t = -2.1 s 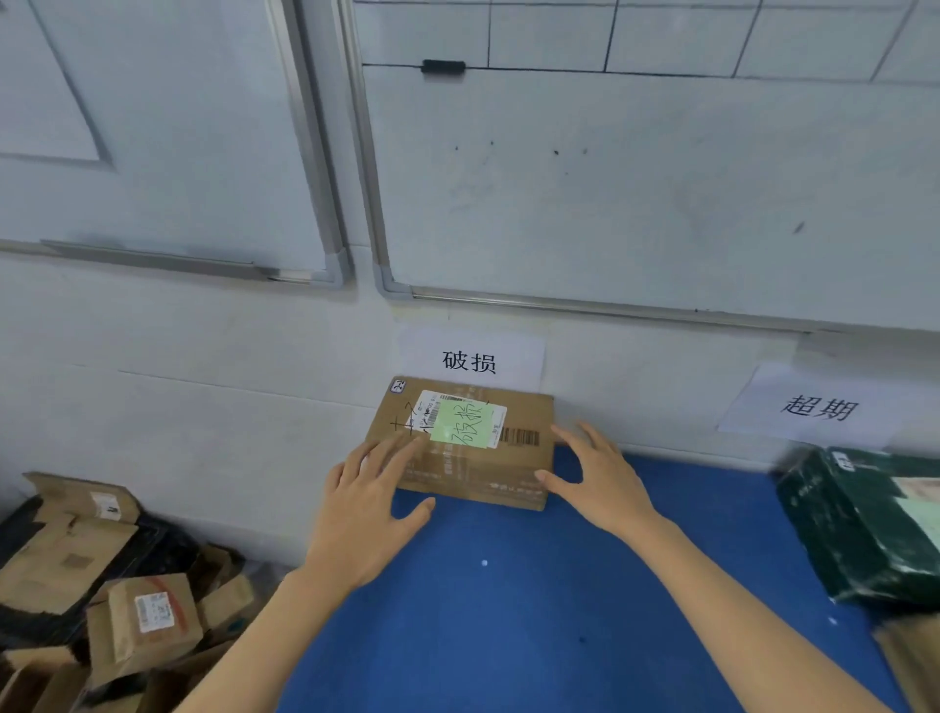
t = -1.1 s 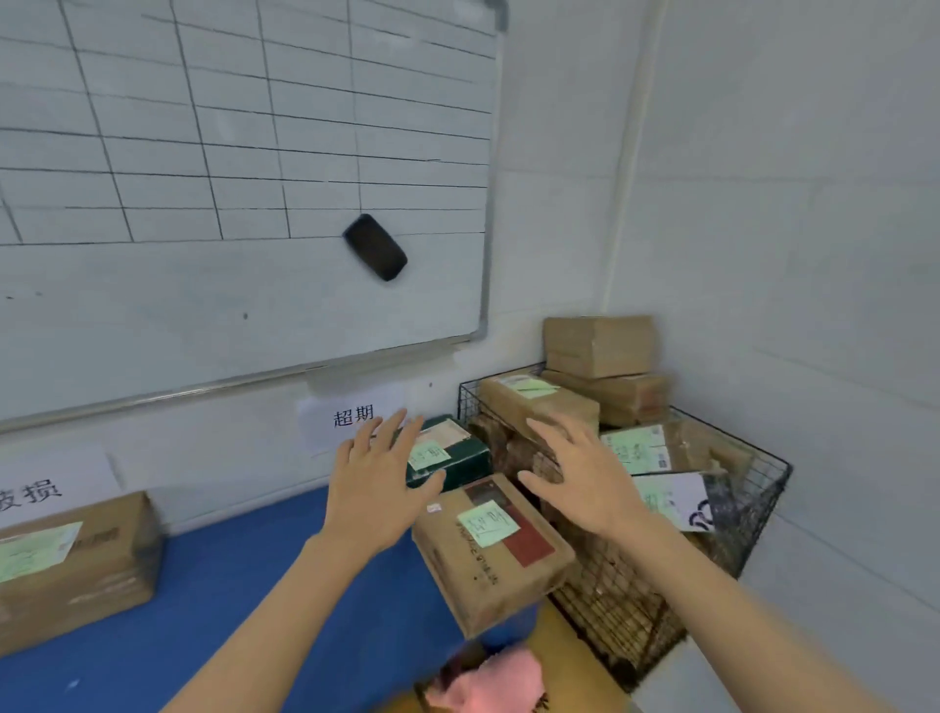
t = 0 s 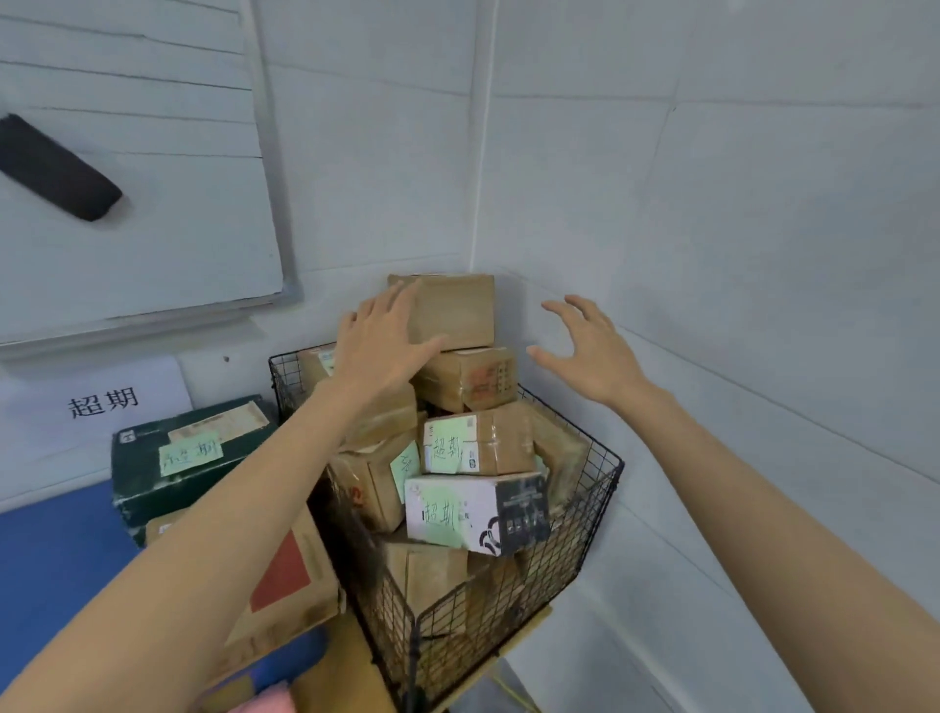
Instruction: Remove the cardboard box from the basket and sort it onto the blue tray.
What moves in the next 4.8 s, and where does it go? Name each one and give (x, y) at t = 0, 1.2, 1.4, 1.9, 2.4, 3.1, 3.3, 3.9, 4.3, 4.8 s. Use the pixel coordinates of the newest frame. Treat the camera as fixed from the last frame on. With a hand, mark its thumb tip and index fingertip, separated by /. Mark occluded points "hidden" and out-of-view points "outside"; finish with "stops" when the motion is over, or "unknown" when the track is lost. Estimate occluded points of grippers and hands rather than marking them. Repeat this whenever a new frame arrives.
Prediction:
brown cardboard box with green 超期 note and handwritten white label: (448, 310) (440, 311) (442, 297) (444, 229) (466, 190) (423, 220) (352, 213) outside outside outside
left hand: (446, 329)/(417, 272) (448, 301)/(421, 275) (449, 298)/(419, 276) (442, 263)/(416, 247) (477, 274)/(433, 197) (508, 362)/(408, 252) (435, 382)/(314, 248) unknown
right hand: (529, 344)/(545, 300) (473, 297)/(474, 274) (476, 289)/(480, 269) (489, 260)/(501, 243) (519, 271)/(546, 184) (521, 339)/(544, 217) (474, 350)/(496, 210) outside outside outside

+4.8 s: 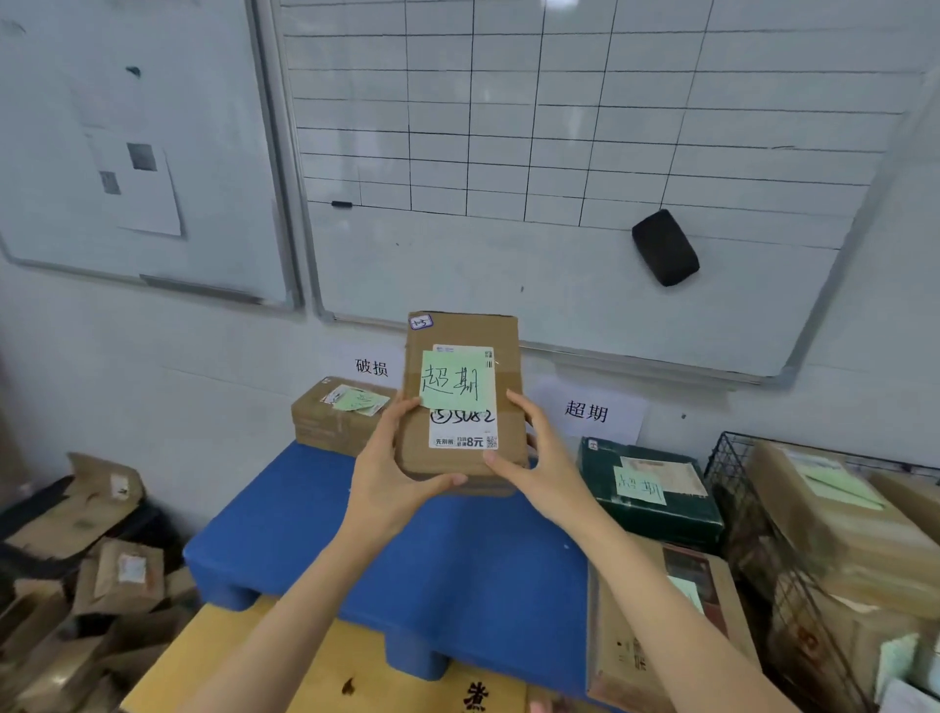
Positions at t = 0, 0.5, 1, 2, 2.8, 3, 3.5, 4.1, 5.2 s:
brown cardboard box with green 超期 note and handwritten white label: (463, 400) (478, 412) (511, 474) (542, 465) (536, 472) stops
long cardboard box with red print and green 破损 note: (911, 497) (911, 497) (911, 497) (911, 497) (911, 497) (911, 497) (911, 497) (911, 497) outside
left hand: (468, 478)/(423, 399) (485, 464)/(448, 403) (510, 512)/(486, 454) (539, 490)/(520, 443) (591, 467)/(583, 434) (665, 483)/(651, 440) outside outside outside
right hand: (480, 452)/(505, 389) (528, 416)/(534, 390) (593, 478)/(605, 448) (615, 482)/(628, 462) (662, 464)/(680, 428) (747, 478)/(772, 433) outside outside outside

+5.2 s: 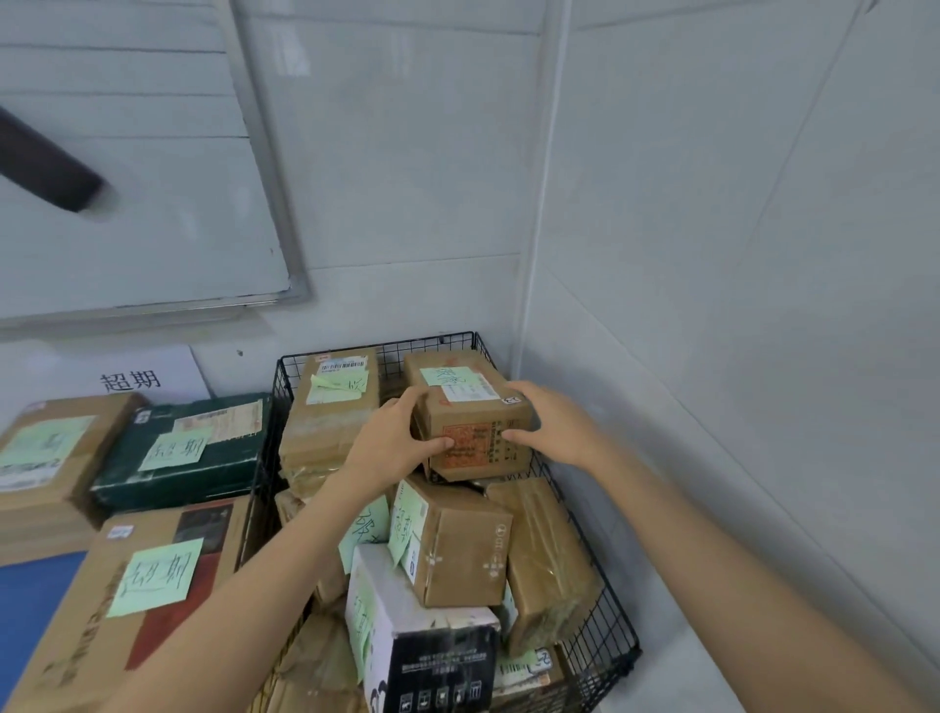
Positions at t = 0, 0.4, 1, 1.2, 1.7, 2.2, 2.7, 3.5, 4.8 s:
long cardboard box with red print and green 破损 note: (467, 412) (463, 402) (415, 270) (329, 264) outside hidden hidden hidden outside
left hand: (453, 442)/(428, 388) (446, 420)/(419, 372) (396, 335)/(351, 292) (318, 372)/(240, 308) outside unknown
right hand: (500, 437)/(500, 385) (487, 419)/(489, 374) (461, 355)/(479, 292) (394, 383)/(420, 272) outside unknown

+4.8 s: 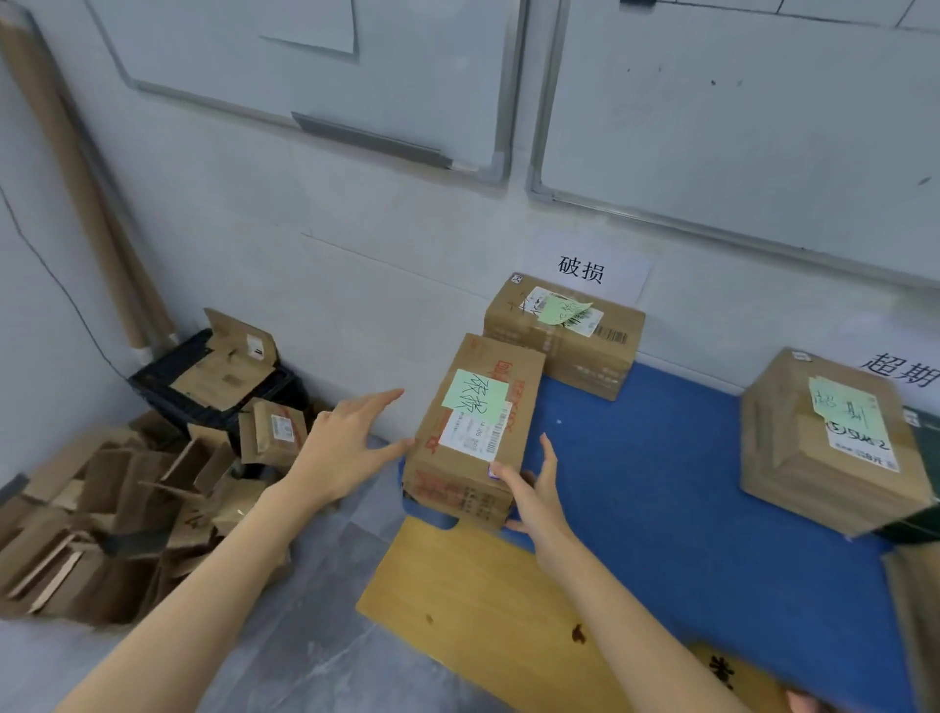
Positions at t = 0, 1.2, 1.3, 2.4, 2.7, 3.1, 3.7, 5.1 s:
long cardboard box with red print and green 破损 note: (476, 426) (481, 407) (480, 406) (511, 378) stops
left hand: (415, 437)/(401, 387) (395, 410)/(387, 361) (395, 410)/(388, 358) outside outside outside outside outside
right hand: (490, 469)/(541, 434) (449, 455)/(494, 411) (449, 453)/(493, 409) outside outside unknown

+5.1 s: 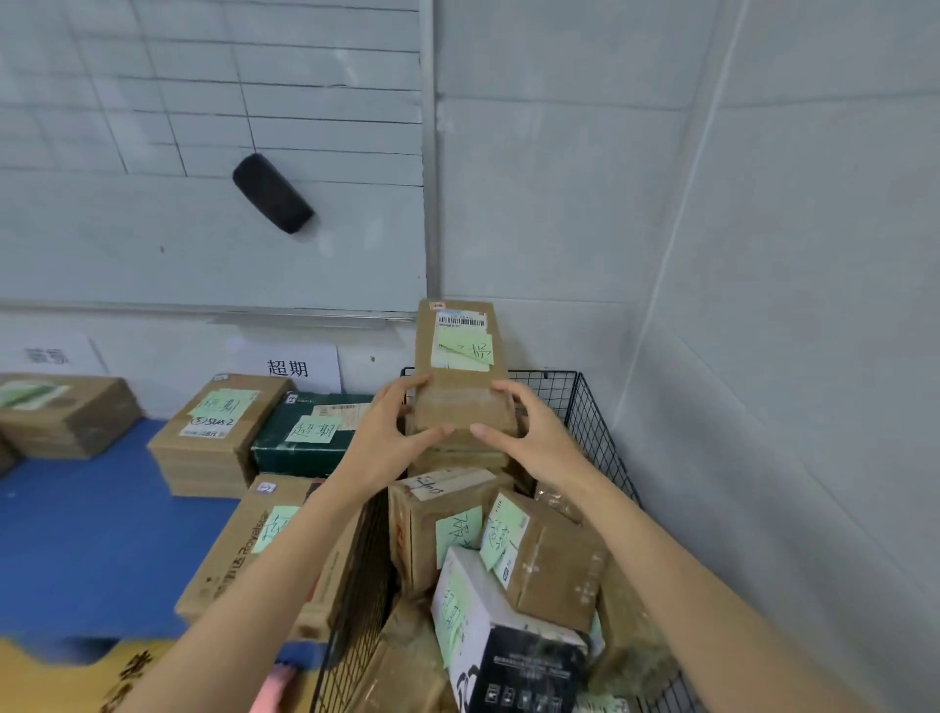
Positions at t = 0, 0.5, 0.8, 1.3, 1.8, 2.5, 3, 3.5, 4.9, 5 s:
long taped cardboard box with barcode label and green 破损 note: (461, 370) (479, 306) (505, 298) (499, 306) (493, 310) (465, 313) (469, 316) (378, 311) outside outside
left hand: (451, 426)/(431, 375) (478, 420)/(429, 307) (493, 377)/(437, 282) (477, 333)/(420, 300) (444, 345)/(406, 306) (423, 345)/(376, 314) (420, 349)/(380, 310) (350, 385)/(285, 324) outside outside
right hand: (466, 426)/(486, 382) (494, 413)/(531, 312) (509, 427)/(533, 318) (506, 452)/(508, 356) (495, 439)/(515, 345) (492, 440)/(506, 349) (496, 434)/(502, 352) (413, 435)/(438, 325) outside outside

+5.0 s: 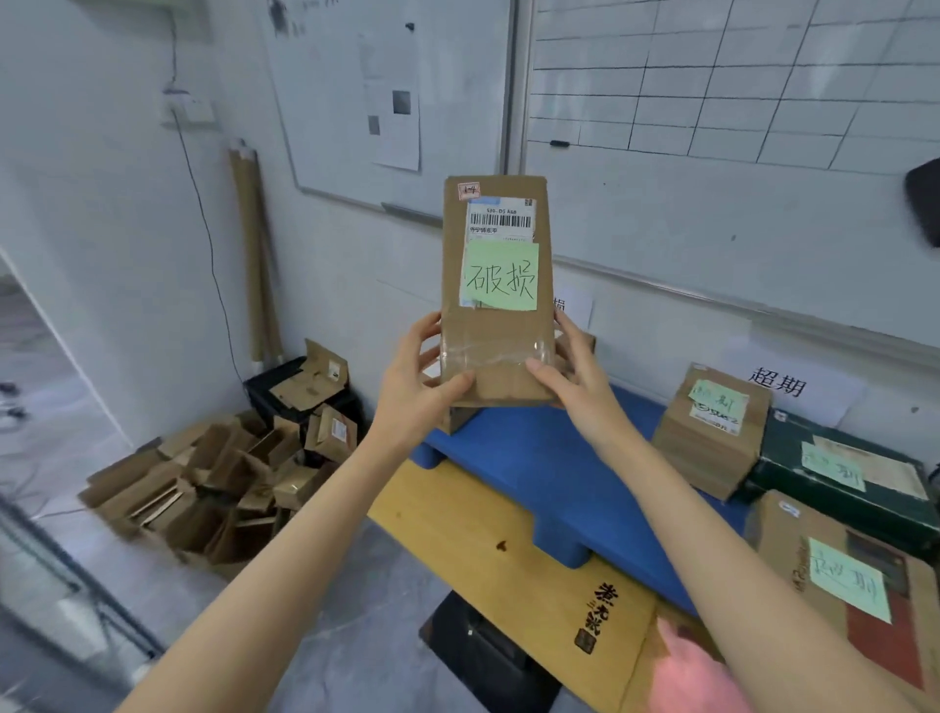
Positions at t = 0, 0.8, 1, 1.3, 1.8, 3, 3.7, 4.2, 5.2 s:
long taped cardboard box with barcode label and green 破损 note: (498, 290) (509, 353) (505, 372) (500, 382) (492, 376) (491, 367) hidden hidden hidden
left hand: (473, 369)/(447, 310) (466, 365)/(468, 343) (468, 368)/(470, 347) (456, 370)/(464, 350) (453, 374)/(466, 353) (587, 392)/(609, 371) outside outside outside
right hand: (526, 358)/(550, 303) (523, 394)/(549, 372) (516, 415)/(543, 396) (511, 424)/(538, 412) (506, 421)/(534, 409) (635, 438)/(682, 414) outside outside outside

